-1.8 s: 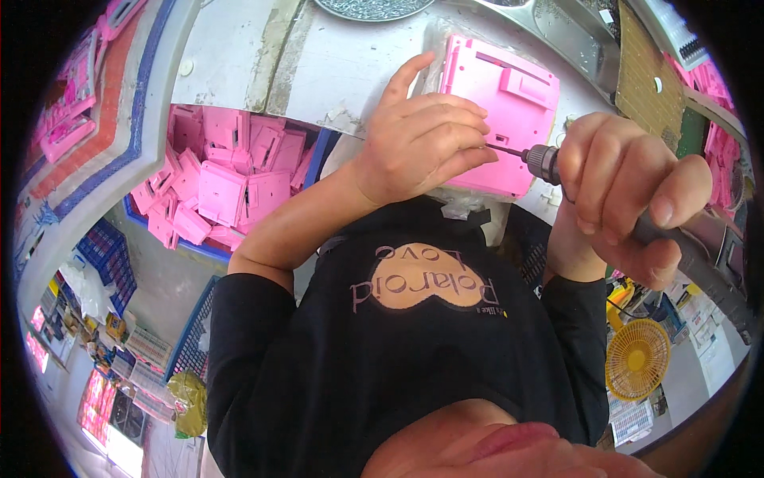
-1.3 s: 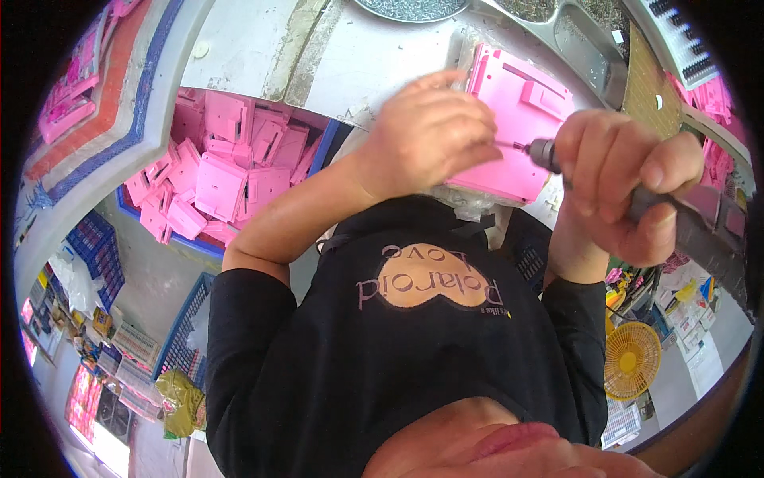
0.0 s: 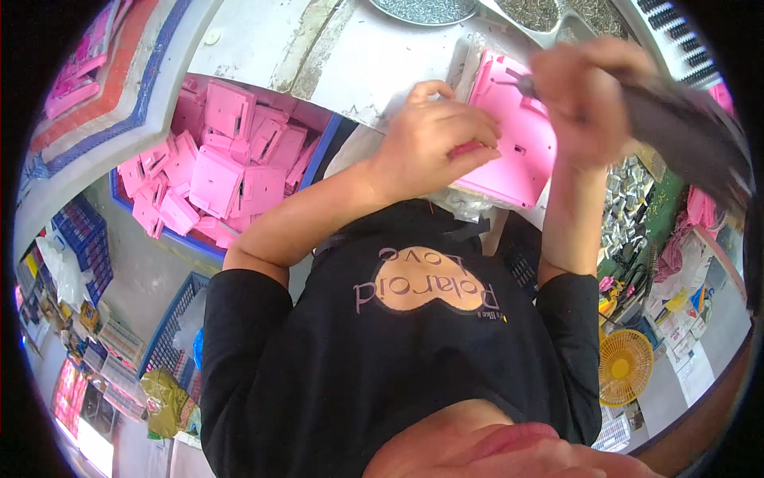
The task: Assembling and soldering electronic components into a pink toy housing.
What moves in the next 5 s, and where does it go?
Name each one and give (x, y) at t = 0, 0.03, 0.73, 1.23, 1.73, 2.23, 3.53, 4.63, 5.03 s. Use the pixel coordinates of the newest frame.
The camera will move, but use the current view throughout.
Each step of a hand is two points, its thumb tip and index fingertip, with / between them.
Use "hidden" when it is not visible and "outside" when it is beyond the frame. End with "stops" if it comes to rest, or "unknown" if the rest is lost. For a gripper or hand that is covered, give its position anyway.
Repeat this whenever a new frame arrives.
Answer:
dark electric screwdriver: (657, 119) (669, 136) (632, 205) (598, 219) (634, 276) (575, 295) (652, 248) (708, 229) (715, 247)
left hand: (487, 156)/(486, 146) (485, 150)/(484, 141) outside (446, 41)/(432, 35) (463, 160)/(466, 151) (448, 155)/(490, 139) (518, 141)/(533, 123) (290, 53)/(282, 51) unknown
right hand: (585, 71)/(572, 61) (613, 96)/(596, 76) (560, 191)/(562, 155) (493, 166)/(509, 152) (611, 300)/(598, 242) (481, 244)/(502, 219) (617, 211)/(611, 203) (675, 213)/(691, 164) (669, 224)/(700, 207)

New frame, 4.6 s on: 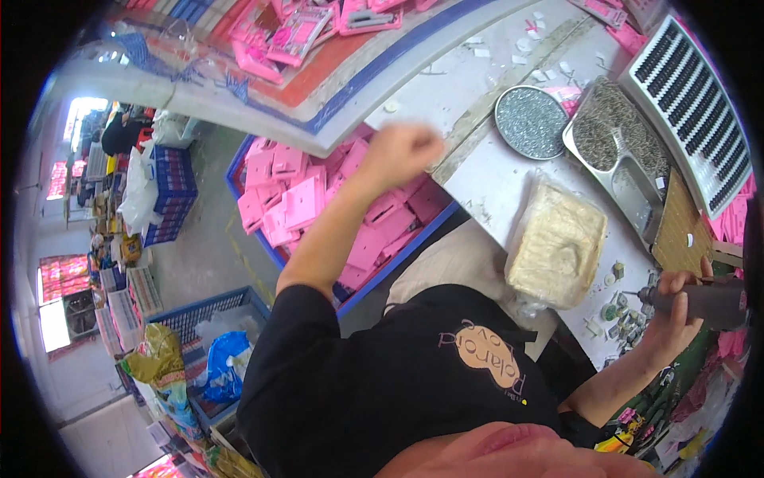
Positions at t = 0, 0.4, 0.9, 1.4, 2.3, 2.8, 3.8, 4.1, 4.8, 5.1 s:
dark electric screwdriver: (710, 302) (720, 320) (738, 171) (738, 171) (738, 171) hidden hidden hidden hidden hidden
open pink housing with circuit board: hidden outside (527, 100) (569, 255) (573, 245) (572, 248) (570, 245) (570, 246) (581, 248) (571, 241)
left hand: (437, 146)/(431, 143) (387, 5)/outside (515, 138)/(506, 129) (517, 289)/(524, 280) (529, 275)/(534, 267) (578, 260)/(582, 254) (584, 239)/(581, 234) (582, 239)/(580, 237) (562, 285)/(581, 281) (562, 296)/(574, 287)
right hand: (683, 300)/(702, 261) (682, 318)/(713, 302) (565, 191)/(541, 163) (606, 249)/(595, 252) (590, 241)/(594, 247) (607, 261)/(609, 264) (586, 302)/(593, 298) (587, 301)/(594, 295) (577, 324)/(581, 297) (596, 250)/(599, 248)

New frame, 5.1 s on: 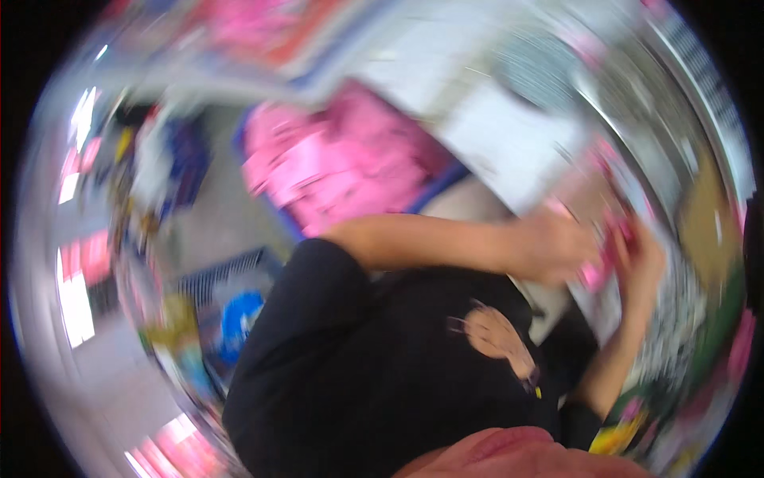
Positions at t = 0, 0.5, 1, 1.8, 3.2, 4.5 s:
left hand: (574, 271)/(588, 263) (612, 224)/(616, 215) (594, 223)/(599, 218) (585, 224)/(606, 221) (501, 252)/(495, 248) (521, 236)/(528, 225)
right hand: (616, 224)/(619, 222) (621, 218)/(622, 215) (613, 232)/(616, 226) (615, 234)/(616, 223) (527, 245)/(546, 227) unknown

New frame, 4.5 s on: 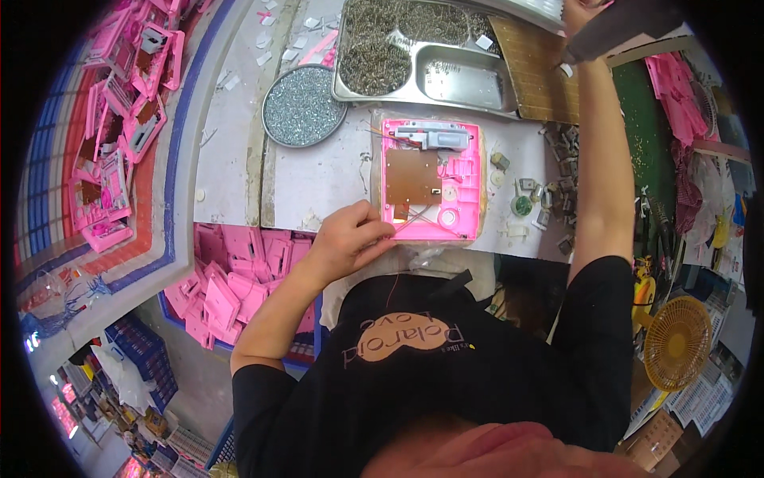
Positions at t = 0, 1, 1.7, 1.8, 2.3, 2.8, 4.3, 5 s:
handful of white plastic parts: hidden hidden hidden hidden hidden hidden (606, 381) (688, 375)
left hand: (390, 244)/(387, 232) (384, 244)/(386, 231) (357, 231)/(358, 219) (356, 226)/(357, 216) (344, 206)/(344, 198) (353, 204)/(348, 197) (356, 207)/(355, 201) (374, 220)/(373, 208)
right hand: outside (488, 202)/(487, 187) (610, 332)/(619, 323) (634, 378)/(638, 373) (595, 383)/(608, 379) (574, 382)/(606, 363) (599, 384)/(615, 383) (685, 374)/(688, 365)

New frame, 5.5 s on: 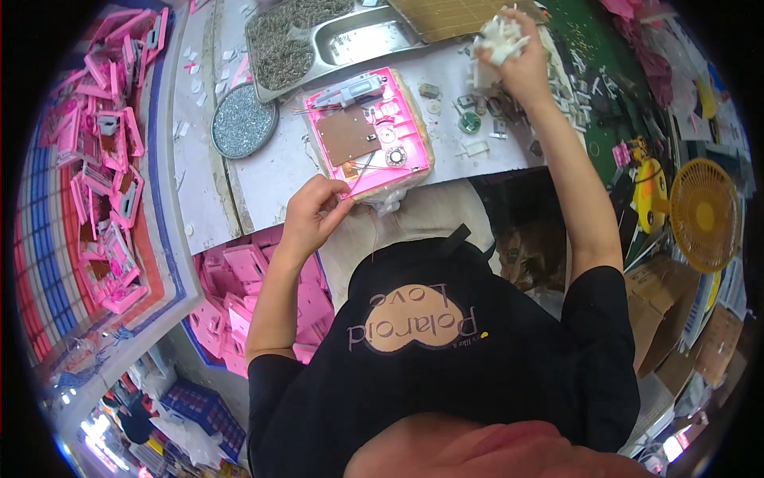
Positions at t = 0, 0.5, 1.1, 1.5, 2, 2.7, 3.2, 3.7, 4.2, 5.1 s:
handful of white plastic parts: (501, 41) (471, 66) (464, 75) stops
white plastic lever piece: hidden hidden hidden (509, 41) (475, 103) (409, 160) (489, 132) (483, 123) (403, 129) (394, 133)
left hand: (349, 201)/(344, 190) (350, 208)/(345, 195) (349, 211)/(343, 194) (330, 52)/(323, 51) (384, 74)/(383, 73) (396, 155)/(409, 163) (397, 116)/(389, 114) (400, 120)/(391, 122) (366, 123)/(360, 121) (395, 164)/(385, 158)
right hand: (484, 48)/(495, 23) (476, 82)/(456, 48) (477, 49)/(479, 33) (512, 43)/(490, 48) (477, 114)/(464, 86) (434, 167)/(416, 147) (503, 145)/(478, 123) (496, 134)/(473, 112) (431, 126)/(413, 110) (428, 137)/(412, 122)

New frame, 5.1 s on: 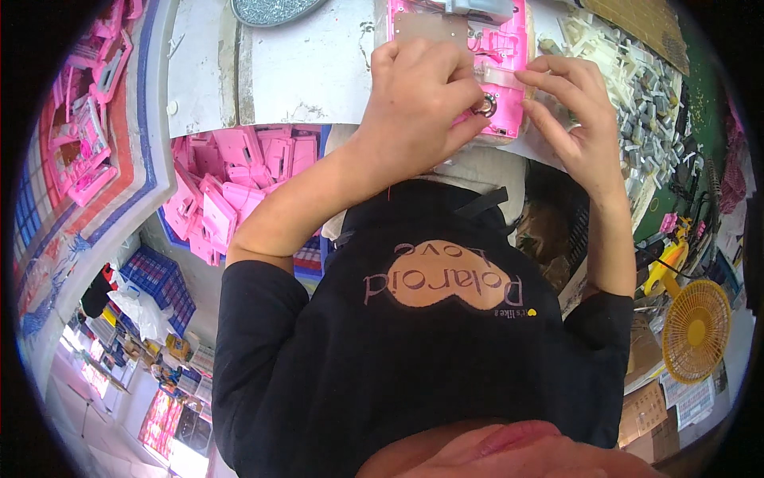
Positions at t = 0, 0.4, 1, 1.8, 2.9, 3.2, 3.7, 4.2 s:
small gray plastic button: hidden hidden hidden hidden (633, 167) (628, 187) (633, 193) (607, 143)
left hand: (478, 112)/(472, 100) (476, 112)/(470, 105) outside (474, 76)/(475, 65) (649, 26)/(643, 19) (651, 32)/(640, 19) (646, 25)/(635, 13) (688, 78)/(680, 64)
right hand: (532, 103)/(525, 78) (539, 112)/(535, 89) (620, 39)/(620, 20) (625, 88)/(626, 74) (630, 187)/(639, 139) (624, 202)/(631, 163) (624, 207)/(639, 171) (599, 149)/(612, 127)

